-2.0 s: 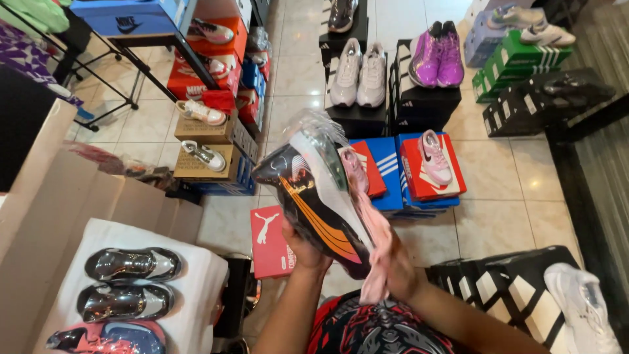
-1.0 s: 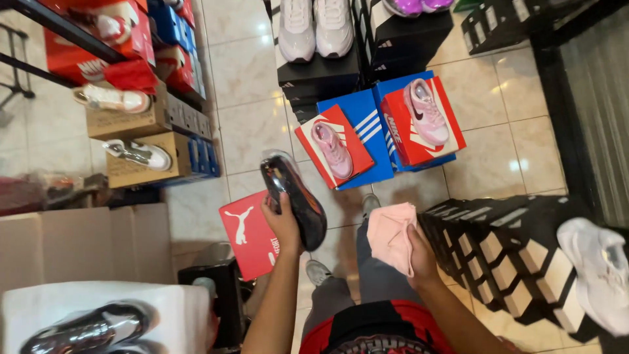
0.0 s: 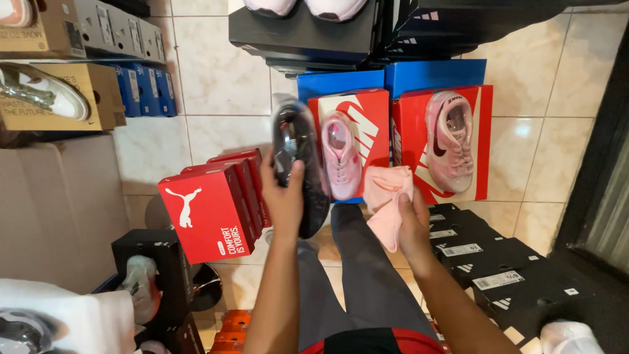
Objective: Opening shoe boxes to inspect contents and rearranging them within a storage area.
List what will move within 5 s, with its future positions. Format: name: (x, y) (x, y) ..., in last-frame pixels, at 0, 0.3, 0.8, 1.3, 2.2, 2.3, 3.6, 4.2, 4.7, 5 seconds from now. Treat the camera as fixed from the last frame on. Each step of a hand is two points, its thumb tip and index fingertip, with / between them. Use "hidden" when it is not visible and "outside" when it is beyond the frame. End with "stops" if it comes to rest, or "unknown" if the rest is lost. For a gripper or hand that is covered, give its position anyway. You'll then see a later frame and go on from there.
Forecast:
black plastic-wrapped sneaker: (299, 165) (304, 145) (360, 165) stops
pink cloth: (386, 204) (391, 183) (438, 191) (278, 178) (247, 130) (248, 134) (317, 134) (288, 220) (251, 198) (259, 201)
red Puma shoe box: (205, 214) (205, 214) (205, 214) (249, 156) (266, 143) (270, 142) (266, 146) (267, 131) stops
left hand: (300, 160)/(270, 146) (320, 145)/(284, 130) (314, 150)/(299, 127) (245, 197)/(227, 215) (256, 180)/(243, 180) (258, 182)/(246, 183) (246, 186)/(237, 187) (252, 200)/(244, 194) (214, 180)/(233, 184) (226, 185)/(248, 180)
right hand: (405, 196)/(400, 181) (409, 176)/(402, 164) (454, 198)/(462, 181) (285, 197)/(274, 183) (233, 155)/(237, 153) (238, 157)/(247, 158) (318, 127)/(313, 127) (291, 215)/(292, 215) (269, 173)/(269, 129) (273, 176)/(275, 131)

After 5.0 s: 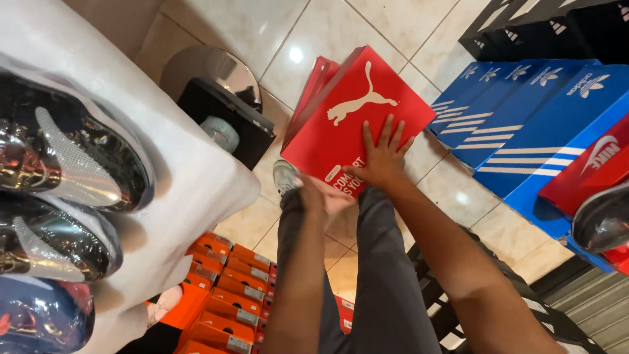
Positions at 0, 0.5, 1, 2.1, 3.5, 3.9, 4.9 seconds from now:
pink cloth: (329, 197) (347, 189) (409, 184) (316, 133) (376, 201) (367, 217) outside
red Puma shoe box: (358, 122) (364, 135) (376, 146) (373, 115) (325, 145) (313, 167) outside
left hand: (302, 169)/(314, 167) (332, 201)/(339, 196) (328, 132)/(320, 127) (326, 161)/(292, 121) (305, 162)/(278, 143) (284, 188)/(263, 169) outside
right hand: (344, 171)/(365, 124) (360, 213)/(369, 174) (409, 178)/(419, 168) (305, 162)/(318, 144) (370, 200)/(370, 176) (342, 207)/(338, 189) outside

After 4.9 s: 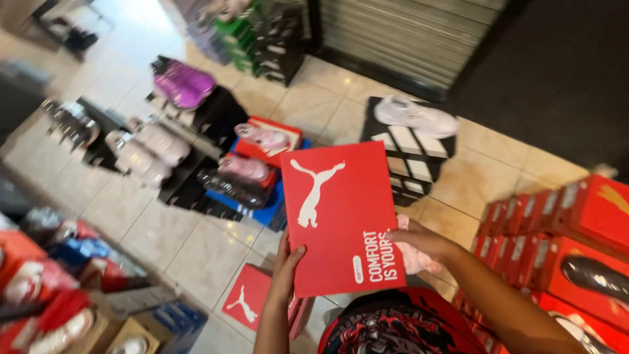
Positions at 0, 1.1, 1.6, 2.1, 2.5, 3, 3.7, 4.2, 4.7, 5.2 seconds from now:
pink cloth: (415, 252) (613, 216) (541, 196) (491, 192) (461, 207) (463, 195) (586, 135) outside (587, 198) (418, 278)
red Puma shoe box: (342, 218) outside outside (552, 149) (517, 168) (607, 107) stops
left hand: (304, 251)/(295, 227) outside/(620, 114) (542, 166)/(522, 155) (485, 180)/(477, 173) (462, 188)/(458, 181) (472, 187)/(464, 185) (583, 141)/(575, 129) outside/(601, 110) (592, 203)/(532, 192) (395, 326)/(386, 322)
right hand: (391, 238)/(380, 224) outside/(611, 201) (557, 189)/(546, 192) (503, 191)/(500, 187) (474, 207)/(468, 200) (471, 192)/(465, 192) (592, 124)/(586, 121) outside/(615, 127) (588, 196)/(557, 194) (419, 283)/(410, 271)

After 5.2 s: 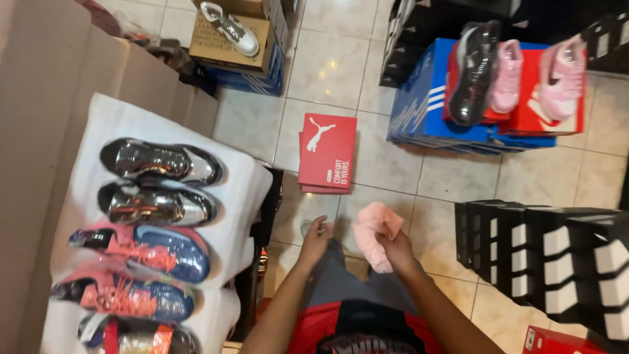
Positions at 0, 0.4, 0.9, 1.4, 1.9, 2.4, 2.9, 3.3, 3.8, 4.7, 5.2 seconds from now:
pink cloth: (376, 232) (326, 130) (321, 134) (306, 130) (301, 129) (320, 100) (350, 148) (345, 173) (333, 153) (311, 114) (305, 136)
red Puma shoe box: (327, 150) (327, 150) (345, 124) (350, 128) (348, 134) (341, 163) (334, 160) (336, 157) (345, 140) stops
left hand: (330, 225)/(326, 216) (312, 185)/(308, 186) (304, 144)/(303, 150) (310, 141)/(308, 146) (306, 148)/(305, 154) (307, 156)/(304, 165) (301, 158)/(301, 167) (308, 161)/(301, 171) (320, 152)/(308, 147) (317, 119)/(312, 123) (310, 134)/(311, 147)
right hand: (374, 234)/(377, 224) (325, 151)/(325, 134) (320, 143)/(314, 130) (294, 144)/(301, 142) (300, 136)/(295, 130) (327, 105)/(327, 102) (350, 135)/(345, 142) (351, 162)/(343, 161) (325, 178)/(322, 176) (345, 136)/(369, 122) (344, 137)/(367, 119)

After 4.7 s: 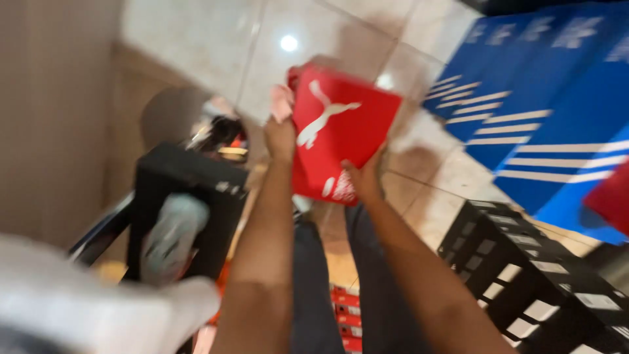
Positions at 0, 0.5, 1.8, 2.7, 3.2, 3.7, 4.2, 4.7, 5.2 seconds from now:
pink cloth: (281, 102) (267, 152) (275, 176) (275, 123) (259, 179) (310, 211) (383, 222) (389, 191) (365, 213)
red Puma shoe box: (342, 133) (334, 135) (287, 146) (302, 137) (298, 141) (306, 159) (330, 178) (312, 177) (301, 182)
left hand: (291, 115)/(283, 117) (277, 155)/(277, 168) (249, 219)/(210, 187) (239, 208)/(205, 181) (237, 206)/(204, 176) (282, 219)/(257, 185) (311, 175)/(283, 162) (293, 181)/(266, 168) (285, 190)/(264, 177)
right hand: (342, 162)/(387, 140) (339, 161)/(385, 134) (249, 184)/(268, 158) (265, 132)/(279, 103) (257, 175)/(260, 149) (312, 218)/(311, 193) (377, 182)/(366, 184) (394, 178)/(386, 169) (350, 186)/(352, 169)

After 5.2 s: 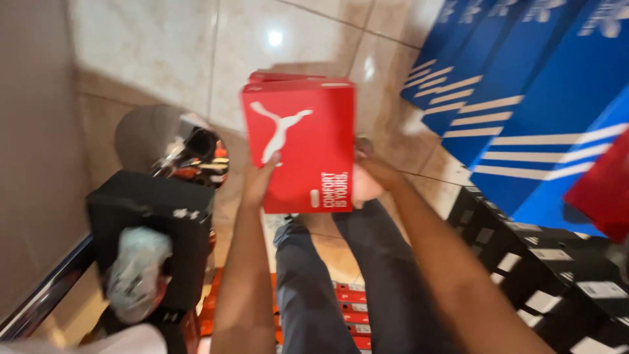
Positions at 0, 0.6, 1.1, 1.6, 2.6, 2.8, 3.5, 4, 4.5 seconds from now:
pink cloth: (366, 183) (458, 346) outside outside outside outside (438, 306) (413, 275) (413, 276)
red Puma shoe box: (302, 148) (360, 236) outside outside outside outside (450, 300) (435, 284) (432, 284)
left hand: (285, 152)/(263, 141) (284, 287)/(260, 231) unknown
right hand: (351, 153)/(354, 139) (434, 302)/(437, 249) outside outside outside outside (439, 316)/(446, 304) (414, 286)/(415, 282) (413, 287)/(415, 283)

